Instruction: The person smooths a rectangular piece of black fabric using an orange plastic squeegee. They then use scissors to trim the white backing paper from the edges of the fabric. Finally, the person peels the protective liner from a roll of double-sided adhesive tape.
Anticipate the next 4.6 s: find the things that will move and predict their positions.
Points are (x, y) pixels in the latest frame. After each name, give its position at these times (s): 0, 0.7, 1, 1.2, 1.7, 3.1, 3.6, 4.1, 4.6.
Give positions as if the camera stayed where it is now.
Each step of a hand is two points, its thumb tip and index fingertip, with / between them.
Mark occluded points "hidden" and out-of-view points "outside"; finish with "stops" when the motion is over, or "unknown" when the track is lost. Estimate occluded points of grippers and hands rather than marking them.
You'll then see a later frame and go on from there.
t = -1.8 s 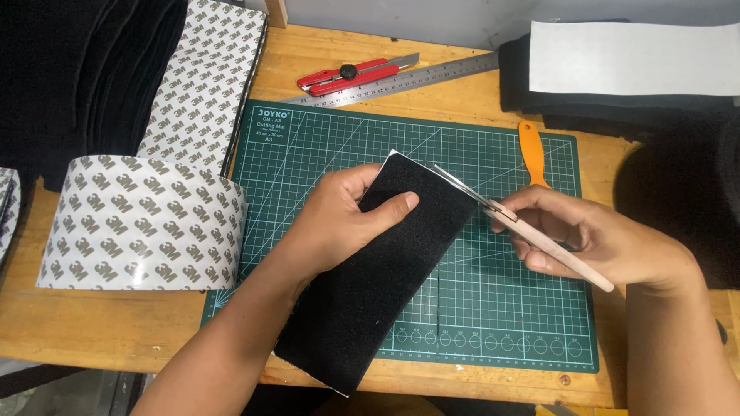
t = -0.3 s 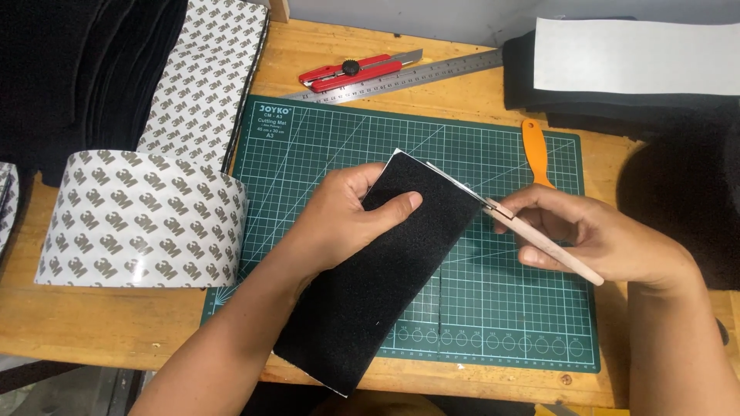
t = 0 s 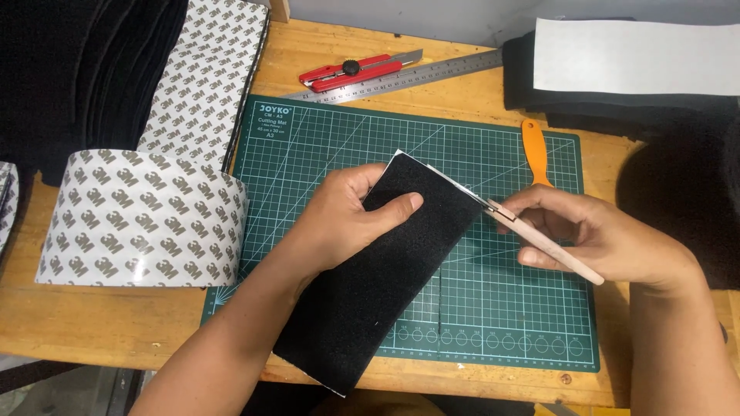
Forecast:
black fabric piece with white 3M backing: (377, 272) (378, 272) (380, 279) (383, 293) (382, 307) (403, 279) (411, 191) (410, 205) (377, 235)
large scissors with pale pink handles: (509, 216) (510, 218) (508, 217) (500, 219) (495, 231) (514, 223) (543, 195) (536, 278) (520, 317)
left hand: (418, 200)/(418, 203) (418, 199)/(416, 205) (419, 195)/(417, 221) (431, 212)/(395, 239) (441, 231)/(390, 243) (430, 218)/(429, 185) (464, 224)/(483, 244) (443, 245)/(444, 270) (414, 283)/(436, 268)
right hand: (522, 261)/(496, 226) (516, 261)/(490, 227) (515, 260)/(487, 222) (508, 263)/(483, 220) (509, 273)/(480, 232) (526, 270)/(493, 221) (533, 237)/(507, 202) (530, 322)/(493, 267) (518, 367)/(494, 306)

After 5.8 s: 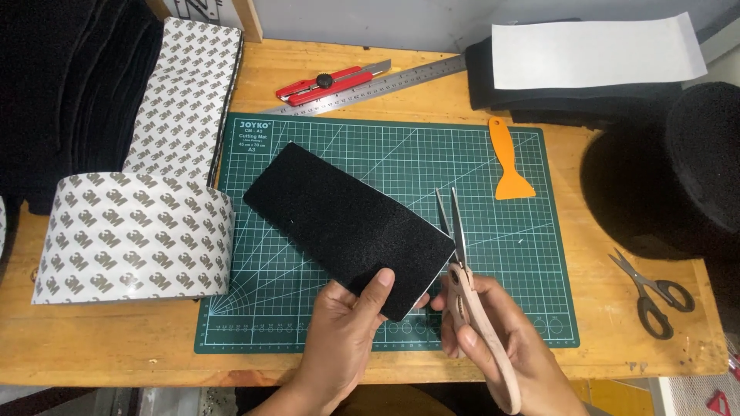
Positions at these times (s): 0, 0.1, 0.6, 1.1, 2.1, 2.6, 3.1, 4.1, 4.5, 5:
black fabric piece with white 3M backing: (350, 230) (350, 230) (349, 230) (351, 234) (394, 281) (368, 291) (362, 301) stops
large scissors with pale pink handles: (465, 287) (464, 287) (463, 286) (489, 272) (462, 281) (448, 336) (474, 232) (460, 243) stops
left hand: (391, 272)/(418, 285) (389, 273)/(416, 279) (391, 272)/(419, 283) (391, 278)/(422, 300) (343, 266)/(360, 253) (370, 215)/(372, 217) (369, 225)/(372, 230) (372, 228)/(380, 237) stops
right hand: (459, 333)/(440, 291) (457, 332)/(440, 295) (457, 328)/(442, 293) (481, 309)/(460, 276) (474, 330)/(437, 281) (462, 400)/(441, 334) (477, 286)/(455, 234) (467, 293)/(443, 242) (463, 293)/(439, 242) (460, 288)/(437, 249)

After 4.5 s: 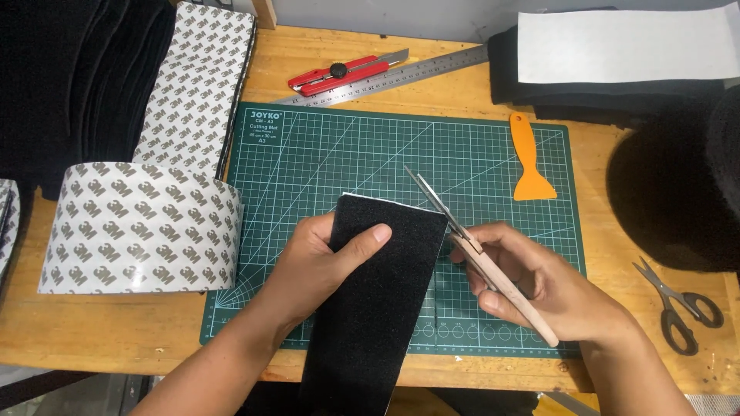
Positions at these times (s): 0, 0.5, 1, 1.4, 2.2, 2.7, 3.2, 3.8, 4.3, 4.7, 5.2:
black fabric piece with white 3M backing: (372, 310) (372, 311) (372, 310) (371, 310) (370, 310) (369, 306) (371, 313) (377, 335) (382, 331) (377, 330) (376, 331)
large scissors with pale pink handles: (474, 250) (473, 248) (472, 247) (471, 244) (483, 250) (495, 251) (487, 234) (478, 246) (512, 257) (500, 259) (493, 258)
left hand: (386, 232)/(392, 244) (386, 234)/(396, 240) (388, 232)/(391, 247) (384, 232)/(389, 243) (385, 232)/(393, 241) (380, 226)/(385, 238) (385, 232)/(398, 241) (415, 256)/(431, 267) (441, 257)/(383, 260) (437, 263)/(386, 274) (439, 267)/(390, 281)
right hand: (478, 304)/(455, 248) (476, 299)/(451, 255) (478, 296)/(456, 248) (479, 294)/(462, 245) (490, 297)/(463, 256) (505, 305)/(469, 262) (492, 288)/(478, 239) (489, 292)/(455, 243) (524, 300)/(482, 257) (515, 306)/(474, 257) (512, 305)/(474, 261)

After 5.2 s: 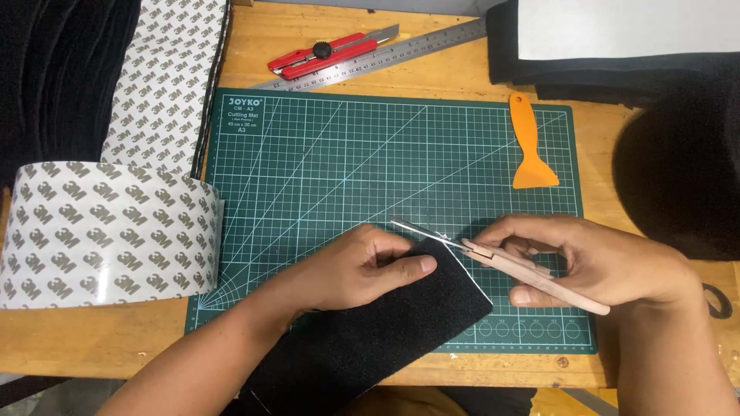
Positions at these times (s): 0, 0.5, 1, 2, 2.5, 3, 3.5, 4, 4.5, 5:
black fabric piece with white 3M backing: (365, 335) (364, 337) (362, 338) (389, 293) (388, 271) (398, 258) (454, 212) (398, 183) (417, 207) (406, 189)
large scissors with pale pink handles: (490, 257) (486, 257) (493, 254) (543, 173) (534, 183) stops
left hand: (433, 266)/(380, 281) (431, 268)/(374, 277) (429, 269)/(376, 279) (392, 207)/(393, 223) (371, 184)/(369, 171) (366, 176)/(364, 165) (398, 222)/(396, 162) (372, 186)/(353, 159) (389, 200)/(404, 173) (360, 177)/(342, 157)
right hand: (510, 305)/(470, 257) (505, 303)/(469, 261) (511, 300)/(475, 260) (537, 219)/(568, 153) (540, 238)/(567, 167) (545, 190)/(550, 159) (493, 246)/(499, 199) (479, 225)/(484, 164) (456, 241)/(455, 227) (472, 239)/(475, 216)

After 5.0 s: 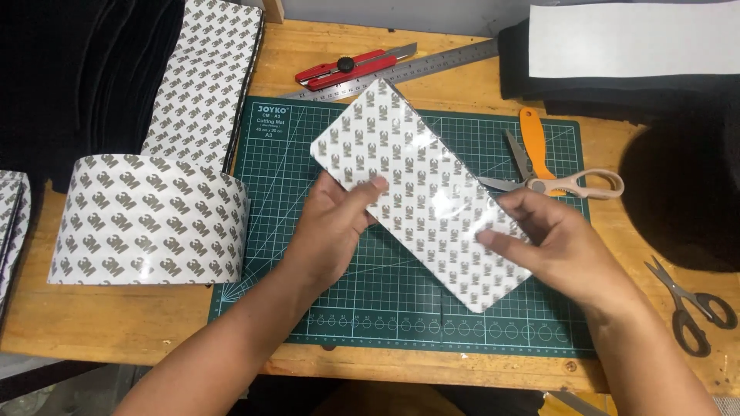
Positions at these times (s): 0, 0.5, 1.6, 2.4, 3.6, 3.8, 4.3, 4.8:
black fabric piece with white 3M backing: (423, 194) (441, 185) (458, 179) (465, 191) outside outside outside outside
left hand: (382, 180)/(362, 163) (361, 167)/(327, 142) (369, 176)/(322, 152) (375, 195)/(377, 164) outside outside outside outside
right hand: (485, 243)/(488, 221) (547, 194)/(551, 164) (549, 175)/(558, 164) (556, 179)/(558, 162) (556, 151)/(522, 162) (555, 155)/(522, 175) (548, 171)/(531, 167) (486, 196)/(476, 186)

